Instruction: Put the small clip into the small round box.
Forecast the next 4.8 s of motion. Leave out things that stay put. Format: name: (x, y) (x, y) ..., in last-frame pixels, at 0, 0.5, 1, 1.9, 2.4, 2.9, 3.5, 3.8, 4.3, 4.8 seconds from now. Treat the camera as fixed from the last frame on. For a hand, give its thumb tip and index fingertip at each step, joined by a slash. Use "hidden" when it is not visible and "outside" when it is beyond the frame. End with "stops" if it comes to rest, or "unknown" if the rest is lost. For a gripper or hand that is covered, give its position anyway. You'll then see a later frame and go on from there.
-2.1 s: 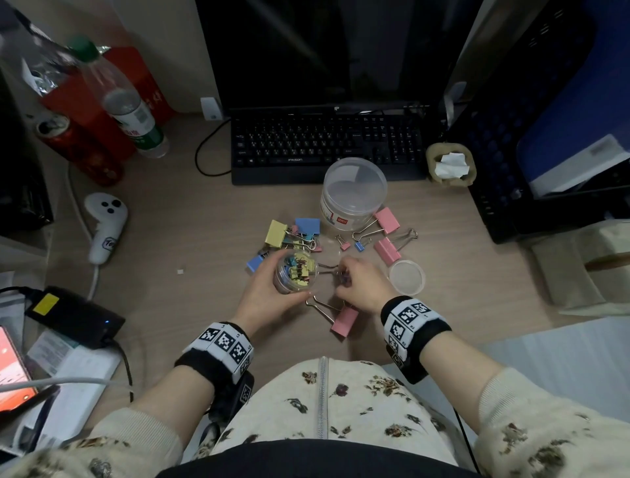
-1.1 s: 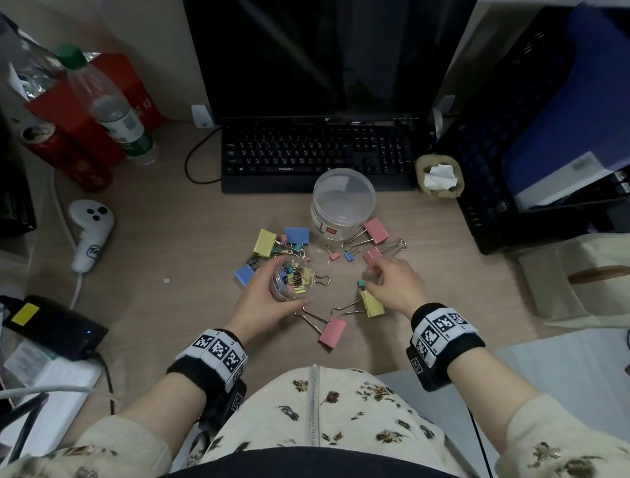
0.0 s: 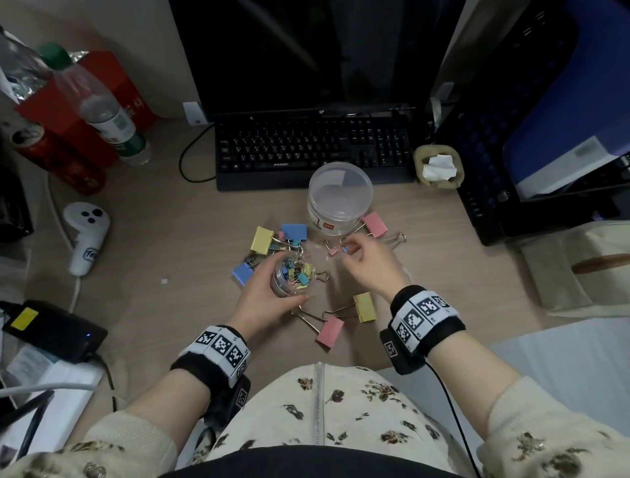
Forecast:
small clear round box: (292, 277) (289, 278) (292, 277) (283, 269) (283, 269) (281, 271) (262, 266) (256, 270) (264, 268) (245, 268)
small teal binder clip: (303, 280) (299, 280) (302, 280) (293, 272) (292, 272) (290, 275) hidden hidden hidden hidden
small blue binder clip: (345, 249) (340, 257) (335, 264) hidden hidden hidden hidden hidden hidden hidden
left hand: (311, 297)/(291, 255) (308, 297)/(288, 256) (311, 297)/(289, 254) (301, 289)/(282, 249) (301, 290)/(282, 249) (300, 293)/(279, 252) (283, 287)/(259, 250) (277, 290)/(252, 252) (287, 286)/(269, 250) (266, 287)/(244, 249)
right hand: (340, 253)/(341, 246) (341, 275)/(347, 266) (333, 270)/(332, 264) (330, 273)/(328, 261) (336, 282)/(342, 264) (325, 249)/(324, 251) (298, 261)/(306, 240) (302, 261)/(305, 257) (269, 255)/(272, 250) (296, 249)/(289, 231)

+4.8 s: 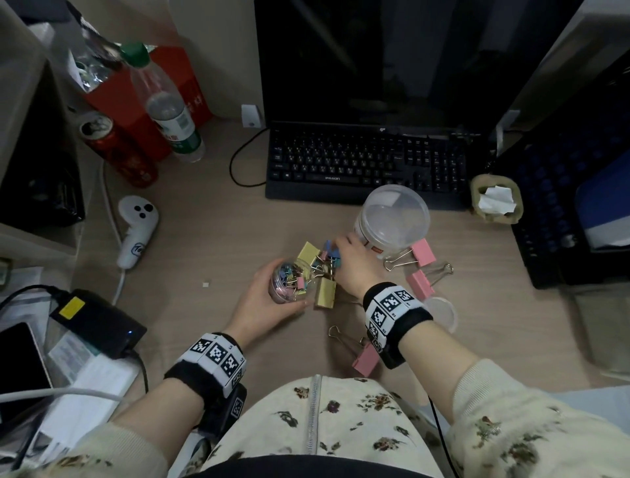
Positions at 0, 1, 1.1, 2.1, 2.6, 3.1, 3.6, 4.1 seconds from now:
small clear round box: (288, 283) (287, 285) (289, 286) (317, 295) (304, 295) (298, 296) (309, 290) (302, 278)
large blue binder clip: (335, 254) (359, 265) stops
left hand: (308, 305)/(289, 262) (307, 308)/(283, 263) (308, 310)/(285, 263) (346, 322)/(326, 275) (326, 321)/(301, 274) (318, 320)/(294, 274) (328, 312)/(309, 266) (329, 299)/(308, 254)
right hand: (341, 269)/(334, 248) (329, 288)/(324, 272) (332, 285)/(326, 273) (323, 295)/(325, 290) (342, 311)/(336, 292) (341, 300)/(348, 297) (305, 294)/(309, 282) (312, 266)/(312, 261)

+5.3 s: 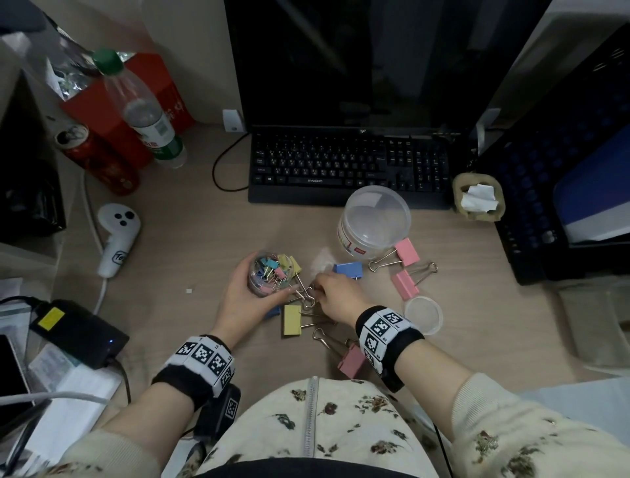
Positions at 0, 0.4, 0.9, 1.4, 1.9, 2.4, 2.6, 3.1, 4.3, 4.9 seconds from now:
small clear round box: (269, 275) (271, 279) (301, 295) (256, 271) (258, 272) (231, 268) (233, 277) (234, 281) (230, 275) (234, 279)
small clear round lid: (423, 315) (423, 315) (423, 315) (423, 315) (418, 314) (396, 314) (338, 318) (306, 324) (325, 310) hidden
large yellow binder clip: (291, 320) (291, 320) (291, 320) (291, 320) (291, 320) (291, 320) (291, 320) (291, 320) (291, 320) (291, 334)
small yellow binder clip: hidden (334, 293) (318, 297) hidden hidden hidden hidden hidden hidden hidden
left hand: (296, 293)/(270, 255) (298, 298)/(270, 257) (330, 319)/(304, 271) (286, 289)/(252, 255) (287, 285)/(245, 254) (262, 278)/(225, 252) (264, 287)/(227, 262) (263, 293)/(226, 266) (255, 288)/(225, 259) (260, 293)/(234, 262)
right hand: (314, 289)/(316, 285) (338, 281)/(344, 289) (315, 279)/(320, 286) (403, 277)/(408, 270) (393, 315)/(425, 305) (373, 303)/(390, 304) (320, 301)/(331, 303) (286, 304)/(302, 310) (312, 283)/(321, 261) (290, 299)/(285, 278)

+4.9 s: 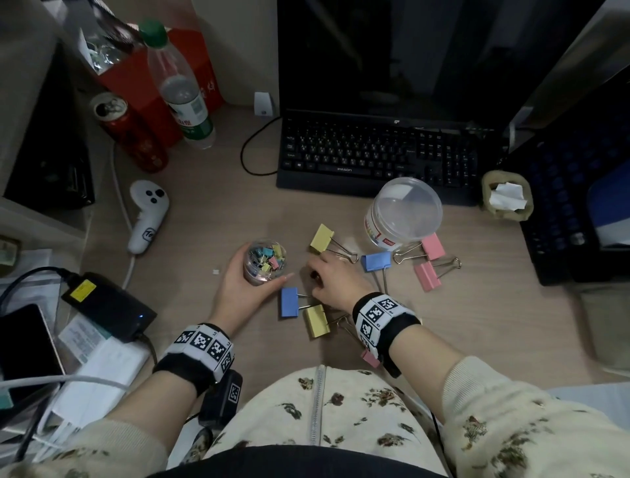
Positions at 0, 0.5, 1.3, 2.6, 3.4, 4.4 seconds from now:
small clear round box: (265, 262) (279, 267) (282, 256) (324, 276) (343, 271) (382, 257)
small clear round lid: hidden hidden (361, 300) (341, 278) (362, 271) (397, 259)
left hand: (292, 277)/(264, 245) (304, 286)/(276, 251) (307, 274)/(279, 241) (345, 293)/(331, 265) (363, 290)/(347, 247) (396, 293)/(387, 231)
right hand: (316, 286)/(311, 265) (299, 245)/(297, 234) (333, 261)/(349, 238) (323, 281)/(318, 254) (346, 262)/(331, 237) (342, 261)/(341, 211)

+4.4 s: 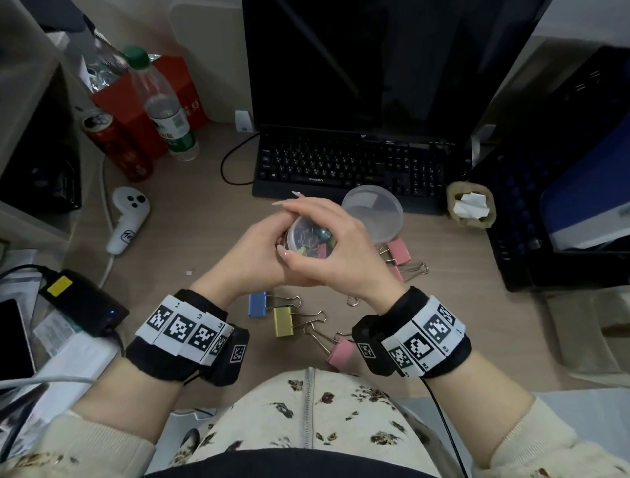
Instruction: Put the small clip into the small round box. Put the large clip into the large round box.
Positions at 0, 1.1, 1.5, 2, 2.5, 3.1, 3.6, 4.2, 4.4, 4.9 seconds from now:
small clear round box: (307, 239) (308, 200) (304, 207) (299, 211) stops
small clear round lid: (310, 237) (309, 198) (304, 204) (299, 208) stops
large clear round box: (371, 218) (369, 218) (365, 220) (347, 225) (340, 217) (339, 254) (340, 265) stops
large clear round lid: (372, 213) (372, 212) (368, 213) (349, 219) (344, 209) (346, 251) (347, 261) (424, 281) (428, 296) (441, 303)
left hand: (329, 277)/(325, 223) (324, 219)/(299, 188) (316, 225)/(293, 193) (306, 240)/(278, 201) (354, 266)/(320, 181) (354, 299)/(346, 223) (350, 319)/(339, 233) (352, 304)/(318, 227) (351, 307)/(318, 233) (355, 302)/(323, 228)
right hand: (284, 250)/(284, 205) (347, 225)/(369, 192) (344, 228)/(382, 182) (327, 245)/(358, 190) (320, 228)/(370, 176) (333, 288)/(339, 217) (330, 289)/(341, 223) (408, 269)/(401, 246) (415, 275)/(407, 279) (460, 277)/(461, 274)

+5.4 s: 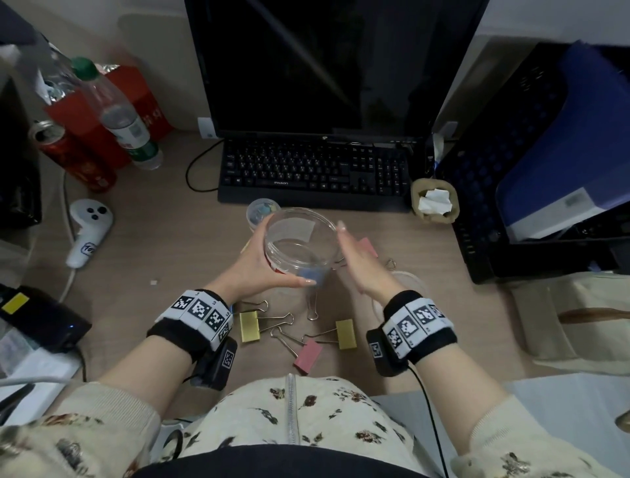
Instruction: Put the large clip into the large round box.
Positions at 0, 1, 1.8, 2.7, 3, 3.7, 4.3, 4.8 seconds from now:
large clear round box: (301, 245) (257, 248) (271, 266) (203, 246) (212, 254) (218, 265) (263, 265) (261, 279)
large blue binder clip: (312, 274) (315, 275) (261, 261) (200, 240) (209, 250) (214, 257) (251, 259) (253, 293)
large blue binder clip: (227, 313) (227, 313) (227, 313) (227, 313) (226, 310) (272, 280) (262, 254) (255, 270)
large yellow binder clip: (250, 326) (250, 326) (250, 326) (250, 326) (243, 335) (262, 352) stops
left hand: (312, 280)/(278, 215) (232, 235)/(246, 242) (248, 243)/(249, 238) (171, 230)/(188, 235) (179, 237)/(199, 242) (185, 245)/(202, 244) (235, 235)/(258, 236) (241, 249)/(259, 251)
right hand: (338, 231)/(335, 222) (316, 299)/(325, 299) (277, 253)/(292, 280) (261, 307)/(261, 289) (248, 315)/(253, 301) (283, 298)/(287, 303) (285, 245)/(289, 249) (262, 273)/(265, 269)

